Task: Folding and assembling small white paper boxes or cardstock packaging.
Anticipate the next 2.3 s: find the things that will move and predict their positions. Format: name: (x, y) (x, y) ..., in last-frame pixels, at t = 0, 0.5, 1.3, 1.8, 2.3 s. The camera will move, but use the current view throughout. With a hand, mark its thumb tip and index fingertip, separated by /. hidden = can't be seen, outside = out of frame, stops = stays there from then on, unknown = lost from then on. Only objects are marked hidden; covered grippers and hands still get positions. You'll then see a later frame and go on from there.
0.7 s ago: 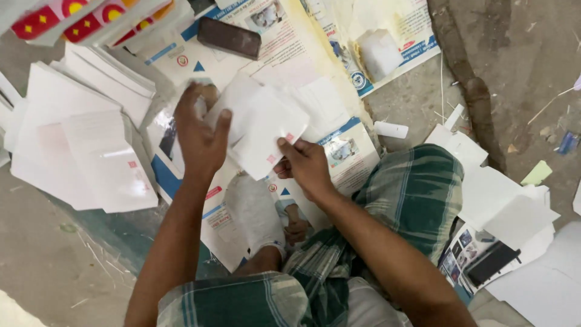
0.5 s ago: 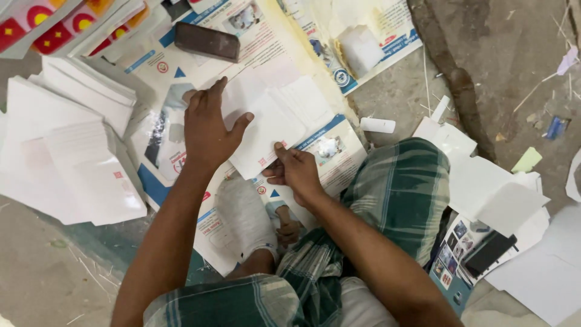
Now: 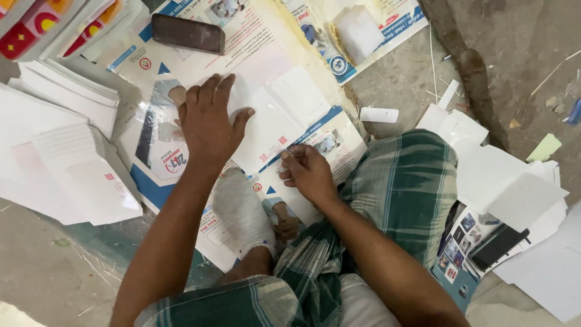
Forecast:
bunch of white card blanks with red logo: (272, 120) (276, 112) (251, 143) (233, 111) (234, 171)
left hand: (250, 112)/(229, 77) (250, 111)/(243, 85) (219, 130)/(192, 81) (199, 136)/(198, 132) (222, 192)/(214, 176)
right hand: (283, 157)/(289, 154) (283, 148)/(294, 132) (289, 154)/(290, 128) (259, 185)/(263, 165) (258, 172)/(275, 173)

